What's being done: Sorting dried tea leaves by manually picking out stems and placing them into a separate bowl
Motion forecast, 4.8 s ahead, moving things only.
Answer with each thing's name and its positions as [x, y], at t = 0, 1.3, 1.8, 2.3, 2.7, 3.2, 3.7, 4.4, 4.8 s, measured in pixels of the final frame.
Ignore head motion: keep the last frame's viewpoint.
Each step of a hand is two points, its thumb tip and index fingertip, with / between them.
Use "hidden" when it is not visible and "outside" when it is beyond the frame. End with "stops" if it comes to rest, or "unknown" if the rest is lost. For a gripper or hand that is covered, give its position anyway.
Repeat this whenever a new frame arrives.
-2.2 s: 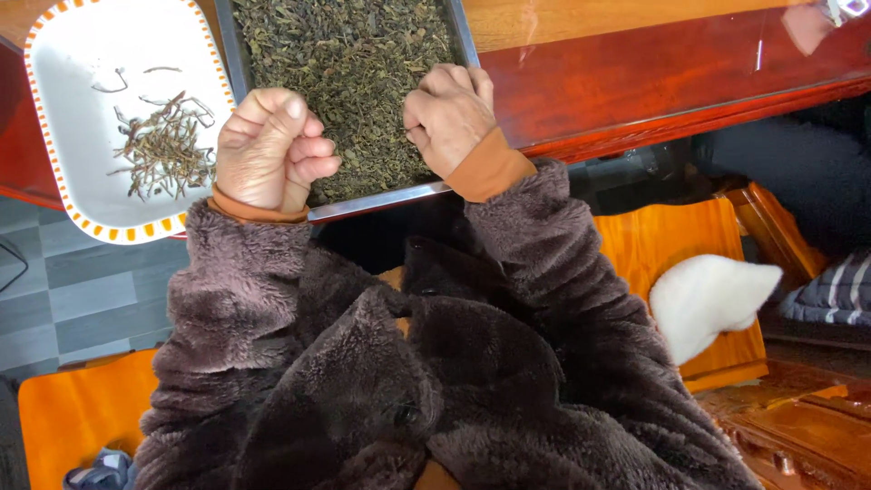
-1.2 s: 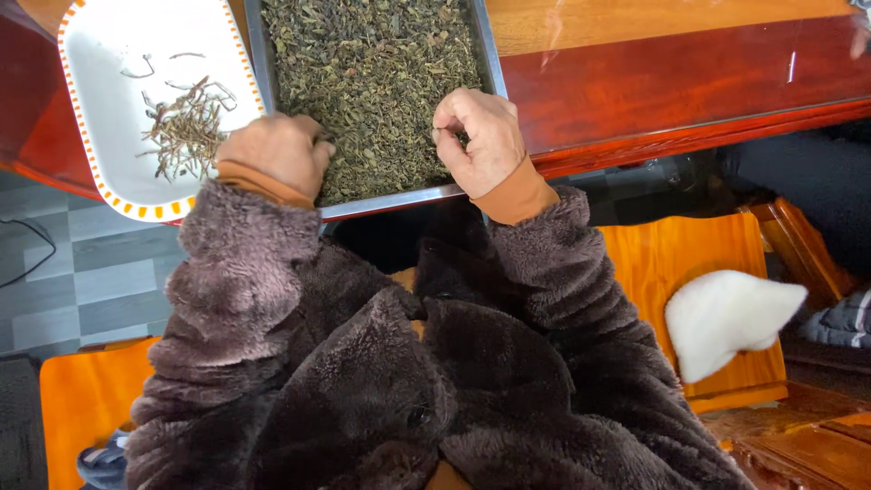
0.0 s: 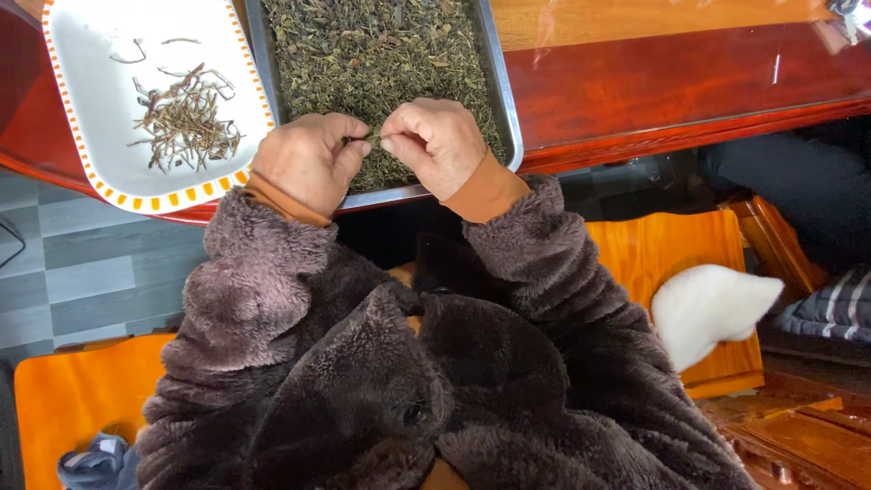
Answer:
left hand: [355, 135]/[364, 126] [62, 103]/[103, 57] [314, 126]/[324, 137] [368, 131]/[359, 141] [394, 173]/[372, 165] [370, 130]/[368, 137] [358, 125]/[358, 102] [296, 119]/[331, 101] [354, 128]/[341, 125]
right hand: [386, 135]/[382, 138] [216, 108]/[200, 110] [402, 89]/[398, 97] [423, 115]/[417, 112] [425, 116]/[420, 114] [426, 116]/[421, 113] [416, 128]/[417, 126] [420, 128]/[416, 120] [430, 110]/[429, 109]

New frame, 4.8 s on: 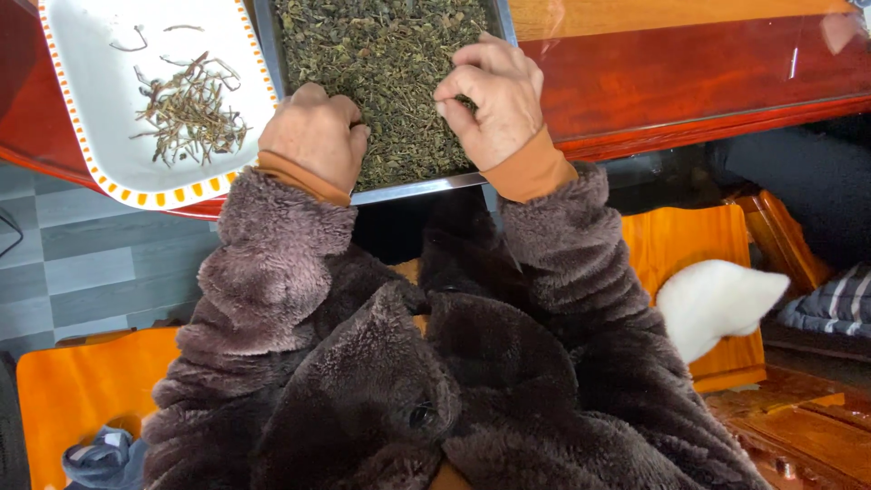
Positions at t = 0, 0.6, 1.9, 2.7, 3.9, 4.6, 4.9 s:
thin tan tea stem: hidden hidden [466, 93] [415, 104] hidden hidden hidden
left hand: [364, 123]/[350, 119] [349, 126]/[351, 129] [401, 107]/[387, 122] [401, 114]/[399, 95] [310, 81]/[298, 91] [286, 69]/[306, 56] [340, 96]/[339, 87]
right hand: [443, 105]/[443, 104] [407, 109]/[412, 102] [469, 98]/[463, 85] [422, 85]/[426, 87] [413, 72]/[422, 77] [425, 72]/[415, 88] [424, 69]/[421, 80]

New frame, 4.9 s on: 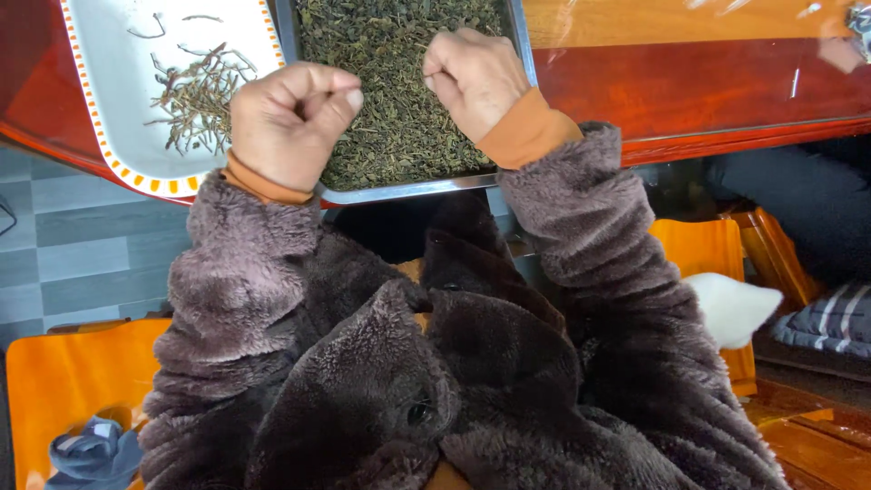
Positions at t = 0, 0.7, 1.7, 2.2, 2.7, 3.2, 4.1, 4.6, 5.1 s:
left hand: [359, 92]/[359, 83] [360, 122]/[361, 131] [367, 115]/[368, 118] [268, 56]/[253, 65] [164, 58]/[176, 45] [274, 88]/[286, 89] [355, 132]/[352, 139] [357, 137]/[356, 138] [351, 139]/[353, 145]
right hand: [440, 71]/[437, 81] [460, 88]/[464, 100] [439, 83]/[447, 84] [323, 60]/[329, 73] [184, 51]/[227, 72] [344, 171]/[330, 133] [431, 119]/[432, 113] [442, 117]/[442, 112] [497, 92]/[495, 89]

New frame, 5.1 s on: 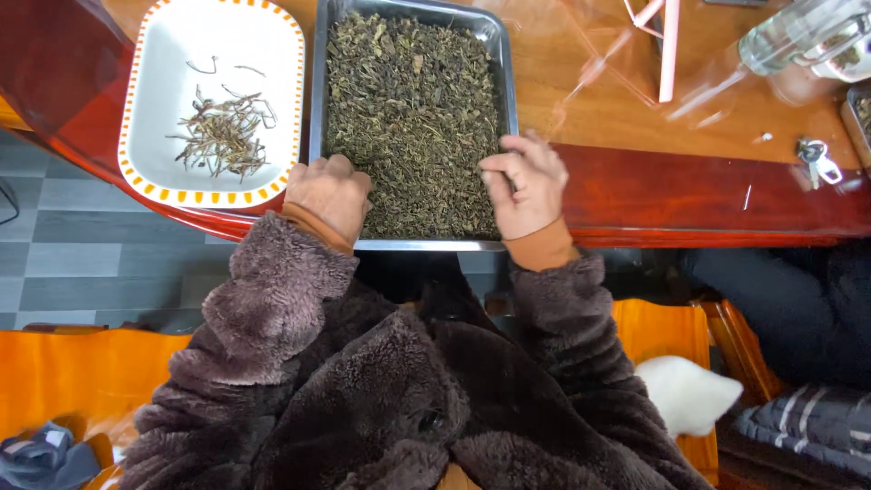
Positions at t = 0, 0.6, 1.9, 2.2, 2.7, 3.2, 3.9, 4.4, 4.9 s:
short dark tea stem: hidden hidden hidden hidden hidden hidden hidden [446, 185] [418, 180]
left hand: [357, 190]/[357, 195] [365, 186]/[360, 187] [360, 171]/[366, 151] [364, 175]/[371, 168] [367, 157]/[371, 158] [357, 151]/[369, 125] [373, 211]/[392, 219] [387, 196]/[401, 169] [396, 197]/[401, 185]
right hand: [486, 170]/[485, 168] [492, 151]/[489, 141] [524, 134]/[516, 129] [524, 133]/[517, 127] [519, 141]/[520, 133] [499, 184]/[502, 178] [492, 187]/[501, 187] [446, 186]/[446, 186] [424, 182]/[423, 174]

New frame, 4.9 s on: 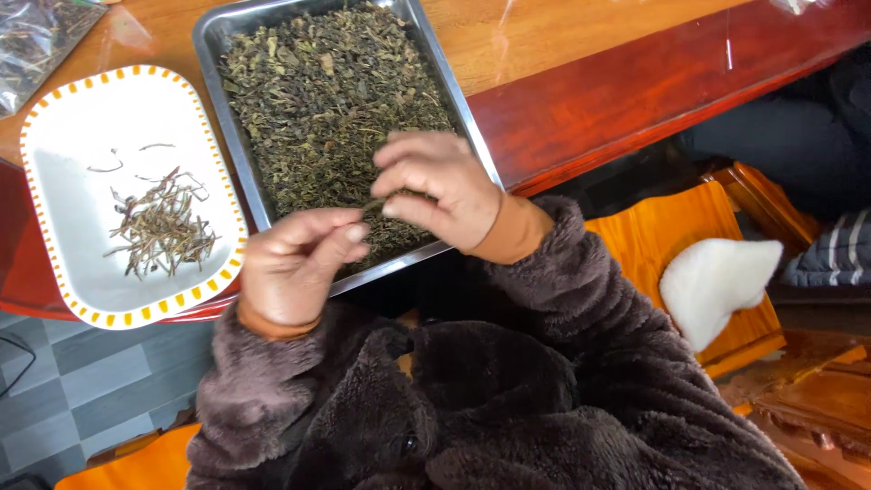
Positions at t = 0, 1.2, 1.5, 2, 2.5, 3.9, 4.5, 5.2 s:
short dark tea stem: [373, 206] [131, 210] [119, 155] stops
left hand: [360, 228]/[359, 214] [149, 215]/[127, 200] [169, 210]/[140, 191] [364, 215]/[355, 201] [374, 202]/[385, 200] [337, 209]/[332, 206] [331, 211]/[318, 206] [327, 205]/[321, 195]
right hand: [380, 204]/[376, 195] [440, 177]/[437, 186] [442, 177]/[436, 183] [407, 178]/[397, 182] [385, 199]/[381, 200] [384, 207]/[390, 202] [391, 187]/[393, 182] [440, 141]/[417, 144]

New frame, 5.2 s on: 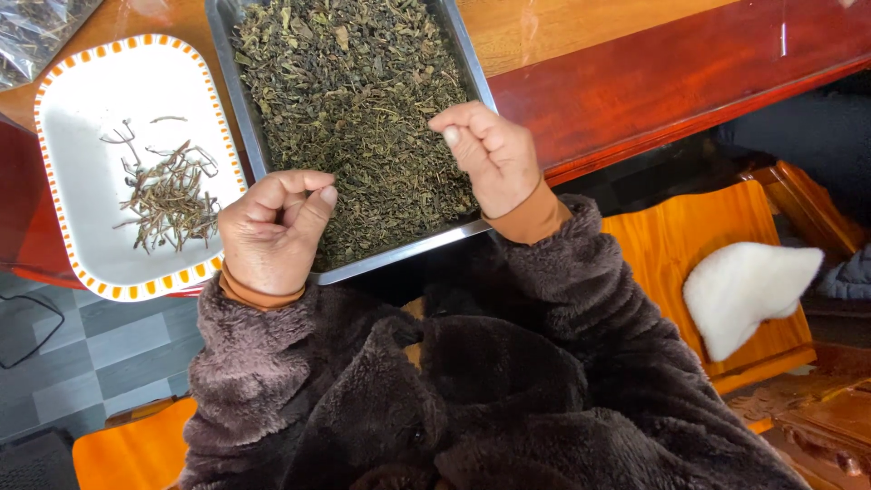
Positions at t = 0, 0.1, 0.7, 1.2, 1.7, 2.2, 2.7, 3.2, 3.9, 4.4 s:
left hand: [334, 190]/[329, 180] [333, 190]/[329, 179] [346, 198]/[357, 192] [312, 191]/[315, 190] [335, 202]/[329, 195] [331, 198]/[320, 203] [335, 193]/[327, 205] [326, 180]/[327, 190] [297, 181]/[292, 184] [311, 180]/[318, 160]
right hand: [454, 128]/[430, 131] [456, 120]/[441, 117] [420, 177]/[412, 179] [420, 168]/[422, 167] [436, 160]/[433, 161] [426, 173]/[422, 181] [423, 168]/[425, 168] [432, 150]/[427, 157] [408, 187]/[420, 185] [440, 131]/[438, 145]

